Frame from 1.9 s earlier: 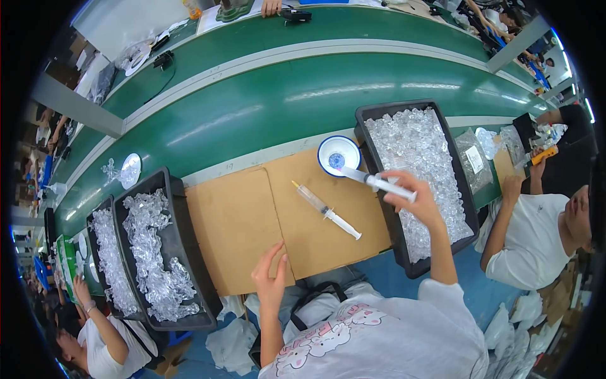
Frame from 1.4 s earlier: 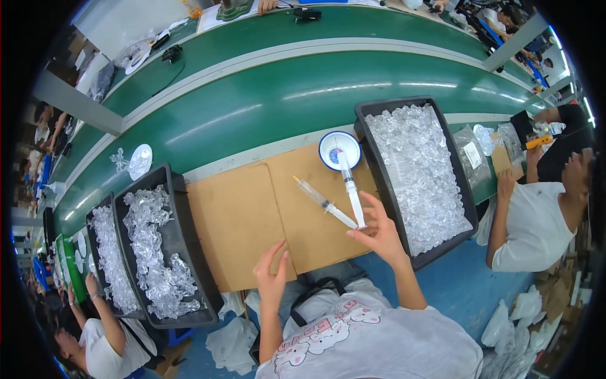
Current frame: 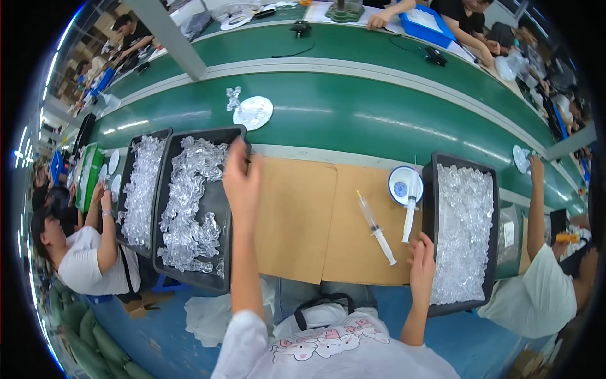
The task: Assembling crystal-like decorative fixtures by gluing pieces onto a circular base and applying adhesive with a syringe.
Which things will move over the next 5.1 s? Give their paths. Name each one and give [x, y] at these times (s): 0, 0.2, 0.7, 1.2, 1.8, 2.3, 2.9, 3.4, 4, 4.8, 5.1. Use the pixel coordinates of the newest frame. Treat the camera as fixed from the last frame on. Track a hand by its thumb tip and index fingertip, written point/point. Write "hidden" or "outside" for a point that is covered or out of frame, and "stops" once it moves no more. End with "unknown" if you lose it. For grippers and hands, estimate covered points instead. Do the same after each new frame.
white round base with crystal cross: [253, 113] [257, 113] [278, 173] [270, 224] [260, 230] [260, 230] [286, 215] stops
clear crystal figurine: hidden hidden hidden hidden [208, 158] [288, 196] [322, 184] [317, 184] [312, 195] [321, 182] [314, 190]
left hand: [265, 171]/[249, 157] [248, 94]/[224, 91] [289, 141]/[290, 137] [289, 218]/[268, 201] [242, 243]/[228, 229] [273, 214]/[264, 195] [308, 232]/[276, 204] stops
right hand: [421, 242]/[421, 234] [438, 263]/[439, 248] [415, 229]/[414, 214] [223, 174]/[221, 167] [212, 163]/[207, 152] [291, 205]/[291, 189] [317, 188]/[322, 183] [314, 186]/[318, 183] [311, 200]/[309, 187] [320, 183]/[323, 181] [310, 196]/[314, 185]

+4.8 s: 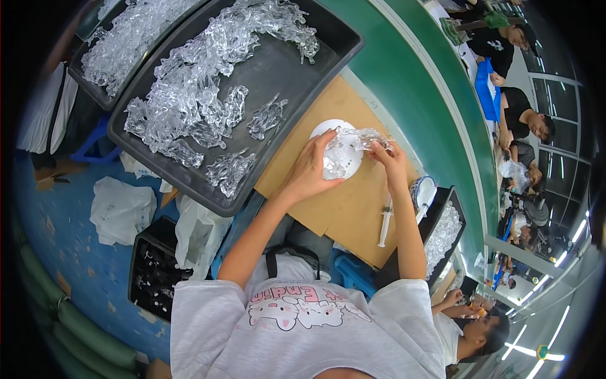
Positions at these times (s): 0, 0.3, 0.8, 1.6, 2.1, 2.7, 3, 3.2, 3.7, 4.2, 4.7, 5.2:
clear crystal figurine: [373, 142] [369, 146] [363, 150] [373, 136] [371, 138] [358, 150] [362, 146] [370, 145] [368, 143] [360, 153] [360, 151] [359, 148]
left hand: [342, 179]/[332, 132] [341, 180]/[332, 132] [341, 178]/[333, 132] [354, 123]/[351, 120] [355, 122]/[353, 121] [347, 130]/[344, 128] [348, 129]/[344, 127] [349, 130]/[346, 127] [350, 130]/[350, 126] [349, 132]/[351, 129] [350, 132]/[350, 128] [337, 142]/[341, 131]
right hand: [374, 143]/[372, 142] [363, 149]/[369, 141] [359, 152]/[364, 142] [373, 131]/[368, 135] [368, 135]/[367, 139] [352, 149]/[360, 141] [355, 146]/[360, 140] [366, 143]/[361, 142] [361, 145]/[360, 145] [352, 151]/[361, 143] [354, 150]/[362, 141] [353, 151]/[358, 145]

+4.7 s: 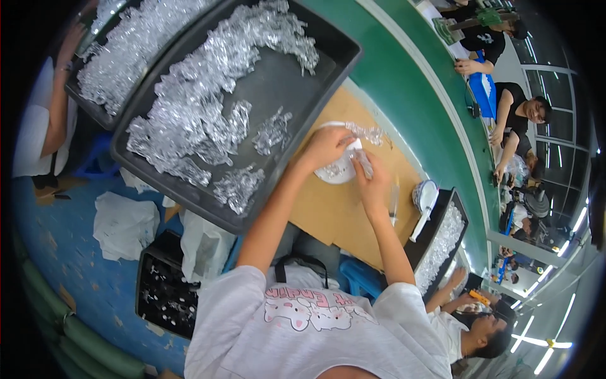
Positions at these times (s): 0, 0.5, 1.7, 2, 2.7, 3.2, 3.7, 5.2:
white round base with crystal cross: [336, 154] [332, 163] [343, 180] [342, 184] [328, 176] [325, 179] [318, 174] [347, 183]
clear crystal figurine: [363, 162] [362, 159] [390, 173] [386, 175] [358, 173] [352, 179] hidden hidden
left hand: [352, 143]/[352, 139] [339, 154]/[343, 142] [326, 147]/[333, 129] [324, 145]/[333, 131] [311, 147]/[326, 142] [316, 152]/[333, 154] [300, 156]/[313, 150] [325, 162]/[346, 153]
right hand: [357, 161]/[364, 151] [356, 162]/[360, 156] [392, 170]/[381, 170] [385, 172]/[375, 173] [352, 177]/[354, 168] [344, 180]/[346, 171] [354, 189]/[366, 175] [432, 251]/[438, 242]

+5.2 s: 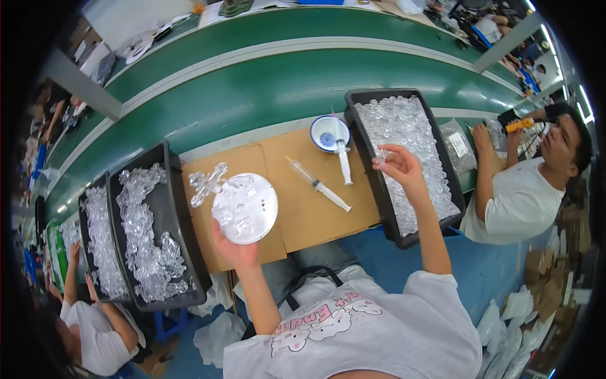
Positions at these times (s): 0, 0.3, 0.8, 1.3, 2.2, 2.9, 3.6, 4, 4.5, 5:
syringe with yellow needle: [318, 185] [318, 185] [318, 185] [318, 185] [318, 185] [324, 191] [323, 234] [327, 235] [326, 231] [334, 241]
white round base with crystal cross: [245, 208] [252, 209] [251, 214] [251, 218] [243, 215] [221, 220] [221, 249] [221, 249] [221, 248] [218, 241]
small clear crystal piece: [381, 157] [299, 205] [271, 204] [274, 204] [265, 210] [241, 215] [247, 256] [245, 256] [244, 253] [243, 242]
right hand: [380, 169]/[381, 153] [299, 205]/[306, 193] [267, 207]/[273, 196] [271, 208]/[279, 198] [295, 205]/[294, 187] [335, 214]/[328, 192] [360, 240]/[337, 246] [365, 246]/[342, 249] [363, 241]/[342, 244] [371, 249]/[352, 254]

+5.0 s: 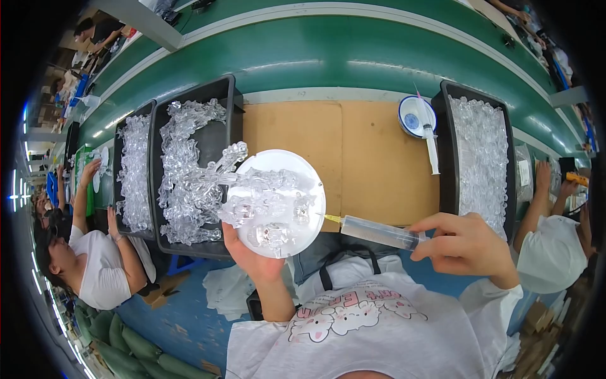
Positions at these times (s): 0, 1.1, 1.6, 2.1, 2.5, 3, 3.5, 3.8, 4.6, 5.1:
syringe with yellow needle: [407, 239] [403, 238] [406, 237] [403, 243] [402, 250] [414, 234] [406, 201] [389, 184] [384, 183] [390, 187]
white round base with crystal cross: [275, 203] [278, 201] [275, 202] [272, 202] [268, 200] [284, 187] [310, 128] [315, 75] [344, 44] [446, 59]
small clear crystal piece: [303, 210] [307, 210] [304, 210] [304, 212] [304, 211] [319, 192] hidden hidden hidden hidden
left hand: [221, 218]/[239, 188] [224, 216]/[246, 184] [228, 218]/[245, 185] [227, 218]/[241, 186] [236, 218]/[246, 185] [243, 198]/[260, 170] [275, 131]/[293, 110] [287, 81]/[304, 67] [313, 49]/[307, 44] [366, 56]/[381, 41]
right hand: [436, 256]/[422, 258] [433, 258]/[418, 255] [436, 258]/[421, 258] [438, 263]/[422, 262] [437, 273]/[419, 269] [445, 259]/[431, 257] [410, 222]/[408, 210] [391, 203]/[391, 192] stops

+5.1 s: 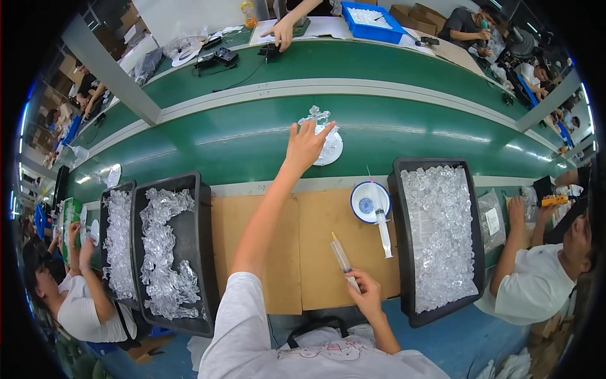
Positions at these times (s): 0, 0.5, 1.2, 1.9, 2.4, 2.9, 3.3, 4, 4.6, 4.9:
syringe with yellow needle: [347, 270] [349, 266] [334, 265] [340, 258] [347, 258] [345, 252] [340, 250] [343, 251] [327, 273] [315, 276]
white round base with crystal cross: [114, 175] [114, 175] [114, 175] [114, 175] [139, 171] [146, 147] [186, 254] [234, 268] stops
clear crystal figurine: hidden hidden hidden hidden hidden hidden hidden [164, 239] [222, 290] [306, 314]
left hand: [321, 140]/[334, 123] [318, 156]/[323, 136] [184, 186]/[178, 171] [131, 199]/[123, 192] [133, 170]/[123, 169] [146, 133]/[146, 131] [200, 215]/[196, 209] [171, 250]/[167, 237] [215, 300]/[219, 292] [287, 322]/[295, 314]
right hand: [349, 285]/[348, 276] [352, 280]/[352, 270] [336, 277]/[336, 266] [341, 270]/[340, 261] [350, 272]/[352, 263] [352, 267]/[352, 255] [345, 260]/[344, 249] [349, 258]/[347, 242] [337, 279]/[335, 256] [311, 322]/[299, 309]

